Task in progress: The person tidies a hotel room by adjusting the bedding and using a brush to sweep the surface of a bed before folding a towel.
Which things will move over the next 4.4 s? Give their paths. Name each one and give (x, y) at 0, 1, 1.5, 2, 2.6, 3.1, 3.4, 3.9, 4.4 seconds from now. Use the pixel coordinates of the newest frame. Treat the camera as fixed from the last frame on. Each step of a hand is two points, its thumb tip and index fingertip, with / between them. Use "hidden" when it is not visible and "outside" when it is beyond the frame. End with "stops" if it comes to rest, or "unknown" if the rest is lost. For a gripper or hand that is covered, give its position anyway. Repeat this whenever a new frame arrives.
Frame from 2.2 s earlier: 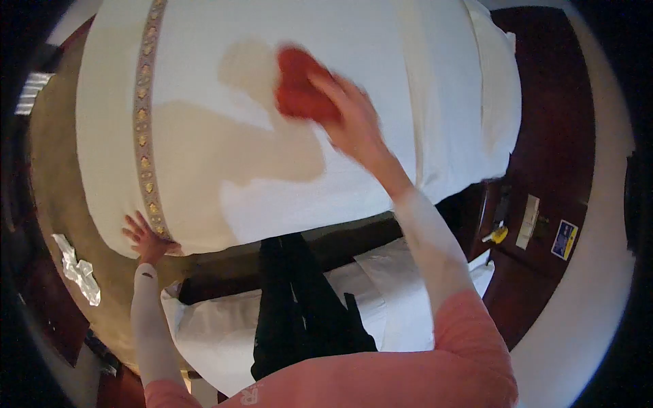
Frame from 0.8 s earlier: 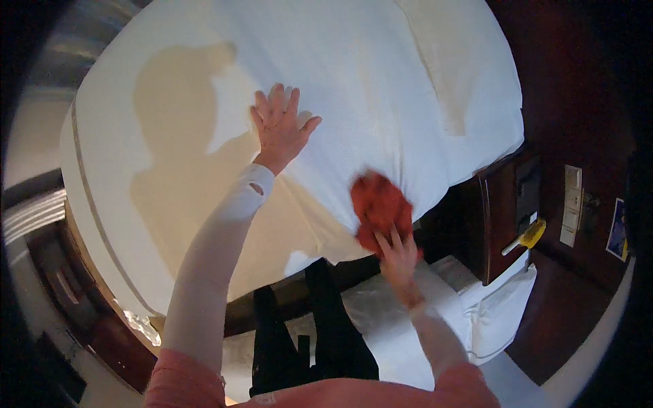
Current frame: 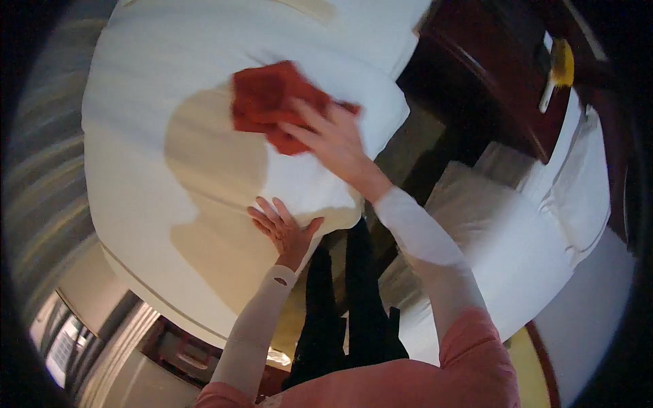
red cloth: (278, 104) (345, 164) (436, 151) (363, 203) (343, 183) (322, 267) (289, 257) (286, 323) (253, 323)
left hand: (320, 218)/(273, 198) (329, 206)/(331, 186) (329, 219)/(327, 199) (330, 218)/(328, 197) (294, 283)/(298, 269) (263, 317)/(262, 303) (258, 310)/(260, 300) (247, 297)/(250, 290) (223, 333)/(216, 328)
right hand: (311, 140)/(292, 127) (333, 191)/(342, 175) (403, 184)/(428, 166) (362, 206)/(371, 196) (321, 213)/(331, 198) (295, 293)/(309, 280) (281, 269)/(286, 257) (278, 331)/(290, 325) (253, 325)/(257, 318)

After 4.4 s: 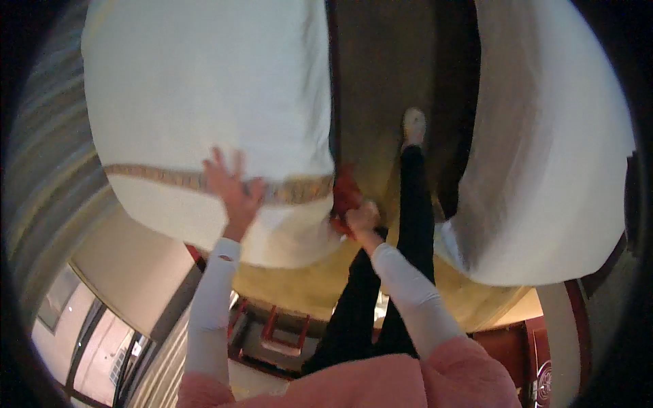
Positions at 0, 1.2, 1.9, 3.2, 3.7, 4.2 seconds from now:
red cloth: (345, 199) (354, 260) (240, 305) (188, 215) (140, 256) (177, 219)
left hand: (261, 179)/(235, 154) (336, 317)/(328, 310) (336, 327)/(334, 323) (274, 312)/(277, 308) (243, 301)/(247, 297) (196, 274)/(199, 270)
right hand: (347, 205)/(350, 186) (350, 272)/(359, 244) (255, 316)/(239, 312) (196, 220)/(190, 216) (146, 261)/(139, 260) (174, 217)/(174, 211)

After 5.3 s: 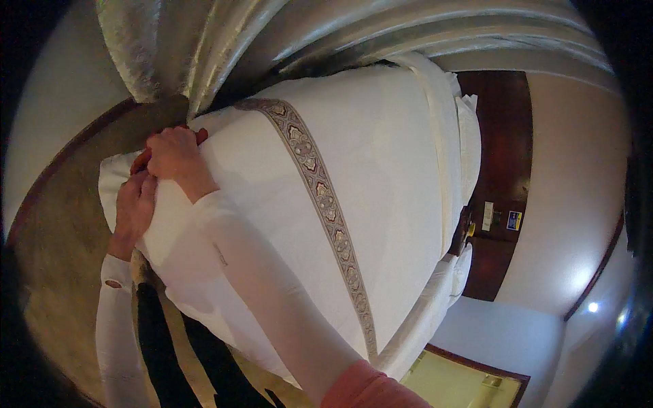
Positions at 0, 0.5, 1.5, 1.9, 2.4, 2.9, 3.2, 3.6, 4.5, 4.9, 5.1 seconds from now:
red cloth: (146, 156) (158, 118) (341, 128) (25, 157) (461, 241) (388, 93) (446, 56) (488, 160) (458, 144) (455, 136) (448, 90)
white duvet with patterned band: (332, 199) (332, 199) (332, 199) (332, 199) (332, 199) (332, 199) (332, 199) (428, 134) (447, 106) (428, 119) (336, 213)
left hand: (149, 174)/(153, 178) (157, 185)/(160, 179) unknown
right hand: (157, 162)/(155, 153) (166, 140)/(176, 107) (316, 122)/(327, 123) (29, 142)/(50, 130) (460, 245)/(458, 249) (375, 80)/(377, 81) (452, 65)/(445, 66) (487, 160)/(487, 163) (470, 149)/(470, 156) (455, 132)/(455, 135) (448, 89)/(444, 90)

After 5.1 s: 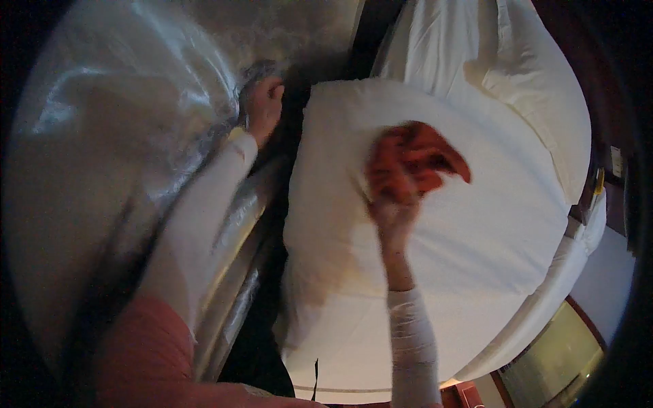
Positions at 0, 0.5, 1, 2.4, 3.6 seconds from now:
red cloth: (412, 161) (270, 180) hidden (297, 294) outside
left hand: (282, 91)/(282, 86) (260, 192)/(249, 166) (307, 187)/(309, 176) (294, 311)/(293, 301) outside
right hand: (403, 181)/(402, 166) (344, 249)/(357, 224) (359, 227)/(375, 209) (315, 392)/(316, 388) outside

